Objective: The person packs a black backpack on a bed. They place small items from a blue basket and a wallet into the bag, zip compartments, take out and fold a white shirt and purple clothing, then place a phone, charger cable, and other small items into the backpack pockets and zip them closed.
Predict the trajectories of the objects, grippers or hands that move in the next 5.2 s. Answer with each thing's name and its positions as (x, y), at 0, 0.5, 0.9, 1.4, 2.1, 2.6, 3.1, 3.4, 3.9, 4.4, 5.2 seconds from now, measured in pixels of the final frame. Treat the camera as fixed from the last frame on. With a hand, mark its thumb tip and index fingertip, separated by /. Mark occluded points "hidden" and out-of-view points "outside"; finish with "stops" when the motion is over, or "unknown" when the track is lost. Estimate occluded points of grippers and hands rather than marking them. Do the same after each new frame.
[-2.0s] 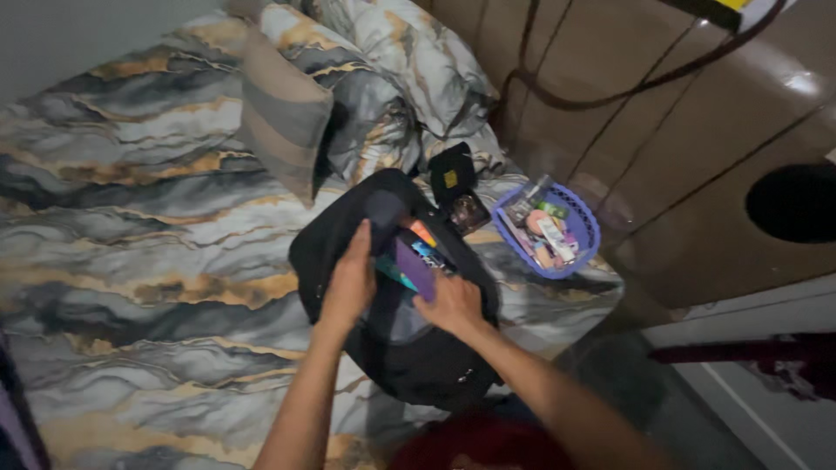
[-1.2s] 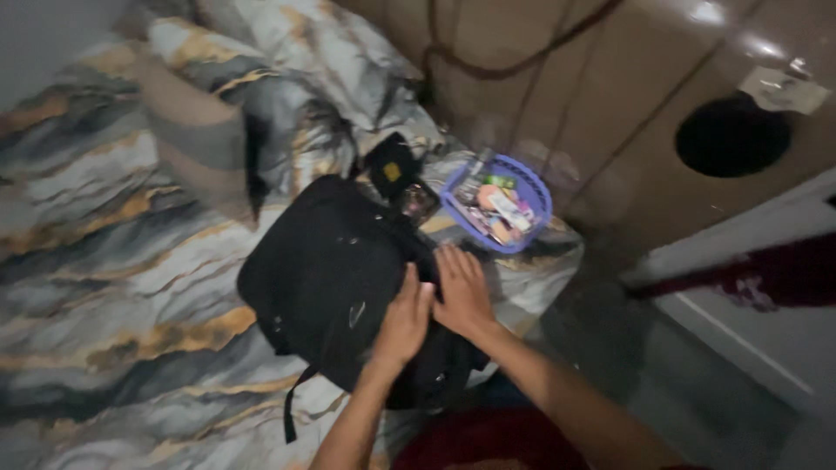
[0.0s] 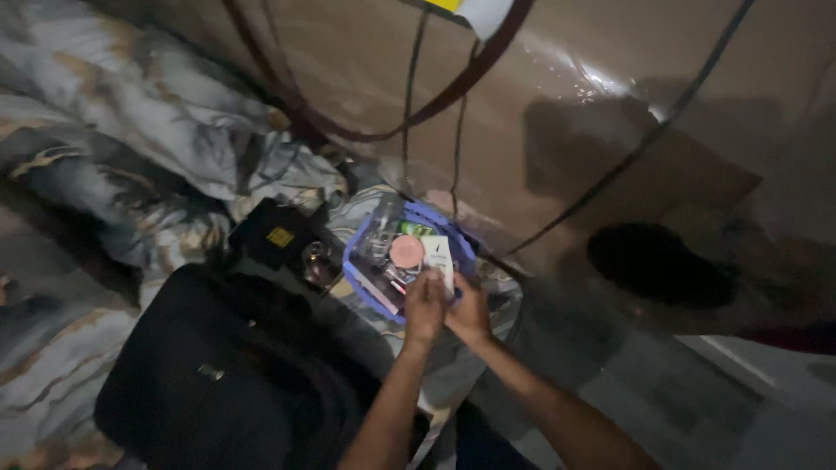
black backpack: (242, 381) (242, 381) (253, 392) (251, 407) (243, 405) (229, 393) (229, 393) (229, 393) (229, 393) (229, 393) (240, 419)
white deodorant sachet: (438, 264) (374, 375) (314, 466) outside hidden hidden hidden hidden hidden hidden outside
small green bottle: (415, 228) (415, 228) (415, 228) (415, 228) (415, 228) (415, 228) (410, 230) (398, 229) (405, 309) (330, 439) (247, 433)
left hand: (433, 278)/(438, 281) (382, 419)/(367, 387) outside outside outside (366, 397)/(351, 357) (427, 245)/(423, 230) (401, 219)/(407, 215) (417, 356)/(413, 334) outside outside
right hand: (437, 293)/(444, 273) (401, 383)/(393, 361) outside/(324, 451) outside/(209, 464) outside (384, 383)/(380, 344) (442, 270)/(446, 248) (453, 257)/(450, 243) (411, 338)/(416, 314) outside/(312, 458) outside/(243, 459)

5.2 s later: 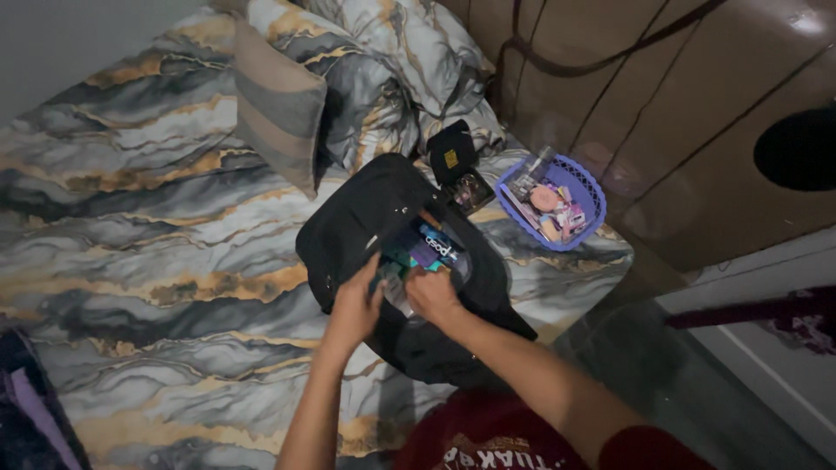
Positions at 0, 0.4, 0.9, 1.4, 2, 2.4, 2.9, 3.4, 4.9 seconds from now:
brown-strap wristwatch: (466, 191) (466, 191) (466, 191) (470, 186) (469, 195) (482, 184) (486, 260) (406, 263) hidden
silver metal wristwatch: hidden hidden hidden hidden hidden hidden (472, 188) (472, 188) (478, 167)
left hand: (382, 285)/(378, 250) (437, 332)/(426, 307) (475, 197)/(470, 190) (487, 182)/(475, 184) (491, 185)/(481, 179) (488, 210)/(479, 194) (452, 299)/(445, 288) (376, 253)/(370, 227) (479, 172)/(470, 174)
right hand: (414, 286)/(418, 278) (436, 300)/(445, 293) (487, 216)/(498, 188) (482, 211)/(495, 184) (493, 181)/(491, 177) (488, 197)/(480, 194) (483, 280)/(478, 271) (413, 292)/(413, 284) (486, 200)/(488, 179)

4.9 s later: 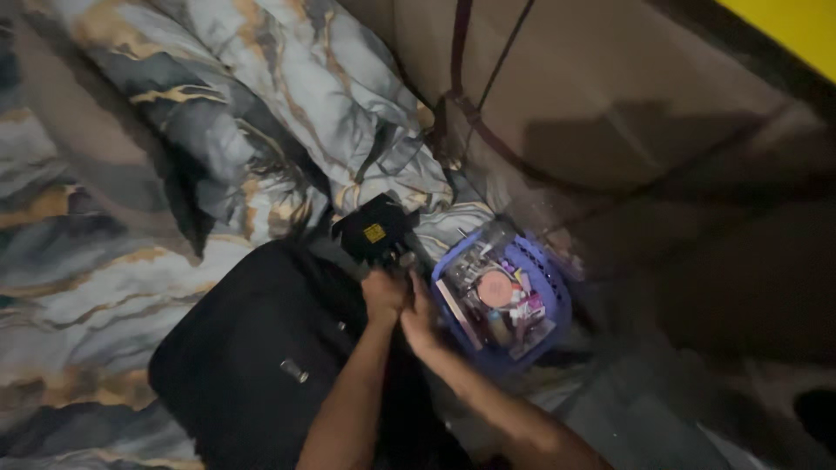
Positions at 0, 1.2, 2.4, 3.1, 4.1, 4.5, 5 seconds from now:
black backpack: (274, 368) (274, 368) (313, 374) (283, 379) stops
silver metal wristwatch: (396, 265) (363, 407) (265, 458) hidden hidden hidden hidden
pink-strap wristwatch: hidden (379, 308) (379, 308) (379, 308) (384, 258) (396, 259) (388, 331)
left hand: (398, 267)/(390, 264) (356, 430)/(356, 400) (209, 466)/(207, 431) outside/(333, 462) (417, 267)/(399, 264) (419, 270)/(397, 253) (394, 347)/(391, 334)
right hand: (410, 298)/(413, 270) (366, 411)/(357, 393) (269, 449)/(281, 440) (382, 425)/(393, 392) (398, 296)/(417, 270) (402, 297)/(420, 269) (380, 365)/(397, 321)

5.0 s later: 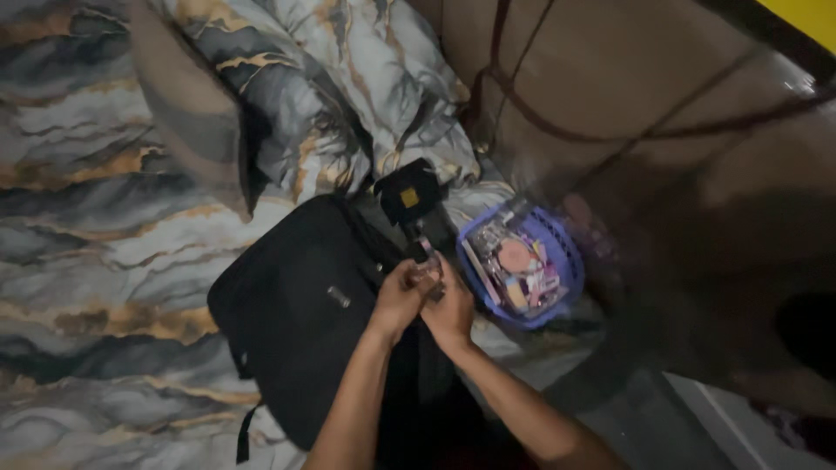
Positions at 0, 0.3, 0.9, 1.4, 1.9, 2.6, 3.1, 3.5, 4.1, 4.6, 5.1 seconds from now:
black backpack: (327, 333) (327, 333) (319, 334) (342, 332) (329, 318) (329, 318) (329, 318) (329, 318) (343, 314) (351, 315) (354, 305)
pink-strap wristwatch: (428, 261) (431, 364) (344, 369) hidden hidden hidden hidden hidden hidden hidden hidden
small pink trinket: (413, 252) (413, 252) (413, 252) (413, 252) (413, 252) (425, 235) (434, 222) (429, 292) (416, 429) hidden hidden
left hand: (433, 276)/(429, 268) (434, 376)/(410, 344) (272, 381)/(264, 331) (302, 391)/(297, 339) (443, 305)/(435, 283) (424, 229)/(417, 219) (436, 217)/(428, 206) (413, 265)/(405, 249) (308, 404)/(304, 371) (314, 390)/(310, 351) (256, 395)/(251, 369)
right hand: (420, 289)/(438, 251) (417, 374)/(436, 342) (335, 392)/(350, 358) (334, 343)/(355, 329) (437, 300)/(445, 276) (433, 259)/(445, 234) (432, 256)/(449, 217) (414, 298)/(434, 266) (403, 424)/(426, 399) (316, 374)/(323, 354) (360, 403)/(373, 400)

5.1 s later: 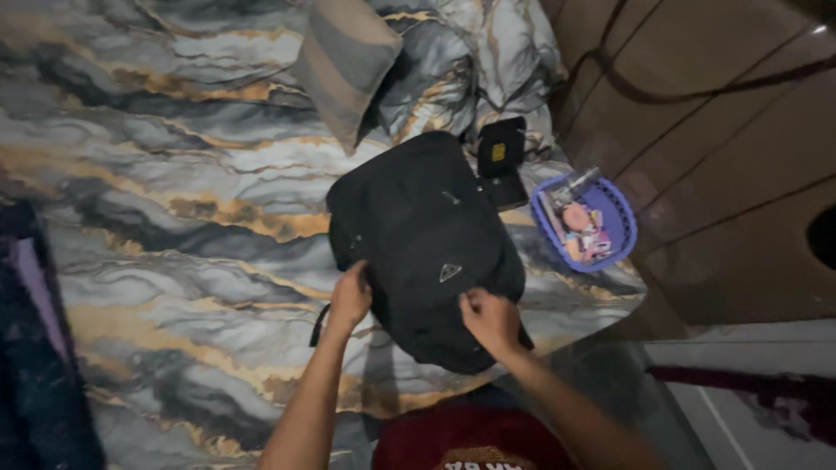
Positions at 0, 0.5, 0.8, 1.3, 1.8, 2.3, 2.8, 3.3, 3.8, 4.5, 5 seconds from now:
black backpack: (426, 251) (428, 249) (423, 245) (419, 253) (418, 266) (428, 273) (420, 278) (423, 262) (422, 281) (398, 256) (397, 265)
left hand: (364, 281)/(363, 260) (361, 246)/(362, 247) (412, 315)/(411, 315) (487, 321)/(481, 311) (478, 325)/(471, 316) (476, 329)/(464, 316) (392, 307)/(380, 322) (396, 291)/(391, 305) (333, 261)/(347, 267) (354, 290)/(348, 259) (378, 251)/(354, 219)
right hand: (461, 295)/(470, 298) (464, 292)/(461, 266) (462, 305)/(470, 316) (468, 306)/(472, 321) (499, 303)/(514, 319) (486, 200)/(492, 197) (507, 238)/(511, 261) (518, 236)/(517, 255) (501, 209)/(513, 239) (403, 213)/(386, 164) (430, 244)/(404, 218)

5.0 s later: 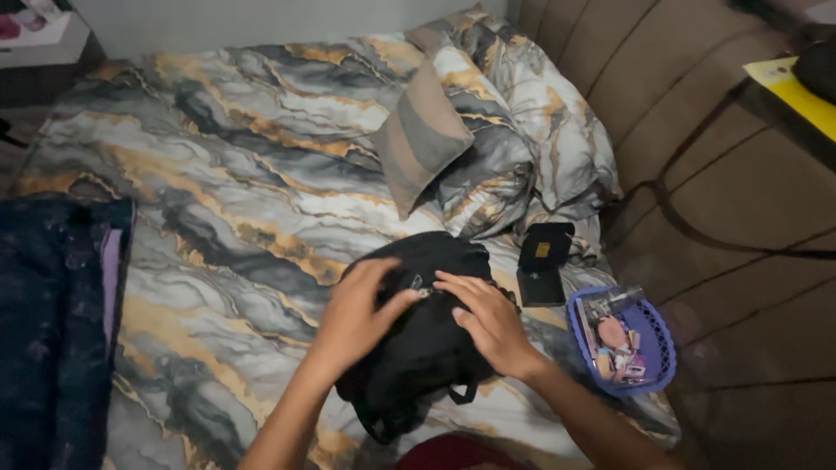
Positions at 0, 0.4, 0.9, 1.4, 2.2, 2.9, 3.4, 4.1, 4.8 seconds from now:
black backpack: (418, 329) (423, 324) (426, 324) (420, 328) (415, 317) (419, 311) (414, 324) (426, 346) (420, 331)
left hand: (410, 307)/(397, 273) (423, 310)/(410, 290) (413, 295)/(400, 292) (406, 286)/(395, 284) (312, 326)/(308, 319) (331, 296)/(332, 287) (446, 381)/(420, 358) (431, 351)/(410, 332) (413, 344)/(403, 332)
right hand: (458, 312)/(440, 284) (472, 285)/(455, 286) (449, 301)/(464, 284) (450, 290)/(460, 280) (491, 259)/(506, 276) (523, 268)/(530, 281) (502, 310)/(491, 319) (462, 365)/(457, 322) (489, 289)/(486, 301)

